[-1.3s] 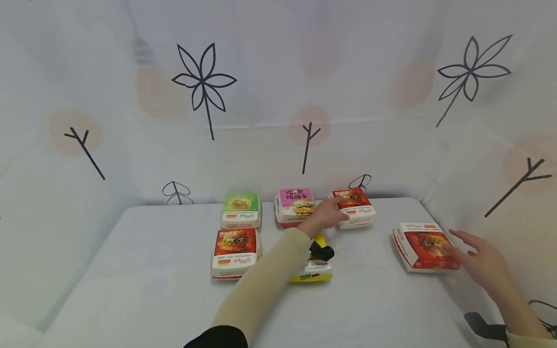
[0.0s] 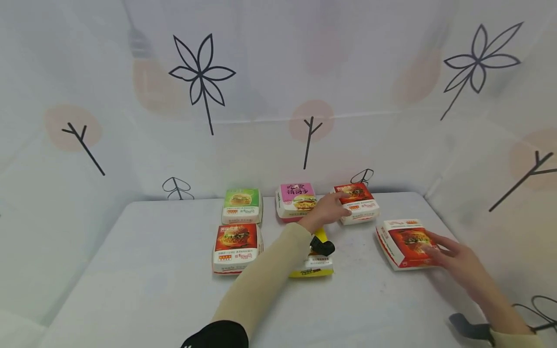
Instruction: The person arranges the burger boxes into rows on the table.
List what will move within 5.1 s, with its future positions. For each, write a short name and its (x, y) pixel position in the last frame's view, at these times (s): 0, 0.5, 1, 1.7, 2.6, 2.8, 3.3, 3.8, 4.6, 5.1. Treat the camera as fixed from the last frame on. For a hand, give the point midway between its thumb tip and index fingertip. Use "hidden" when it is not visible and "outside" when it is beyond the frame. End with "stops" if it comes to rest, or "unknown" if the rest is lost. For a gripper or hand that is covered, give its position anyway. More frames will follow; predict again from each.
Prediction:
red and white burger box: (408, 244) (390, 245) (380, 247) stops
left hand: (359, 205) (359, 204) (357, 203) (373, 235) (375, 245) (377, 248) (374, 245) (370, 239) (385, 246) (382, 246)
right hand: (437, 239) (419, 240) (405, 243) (401, 244) (400, 240) (398, 243) (398, 244) (403, 243) (398, 245) (400, 238)

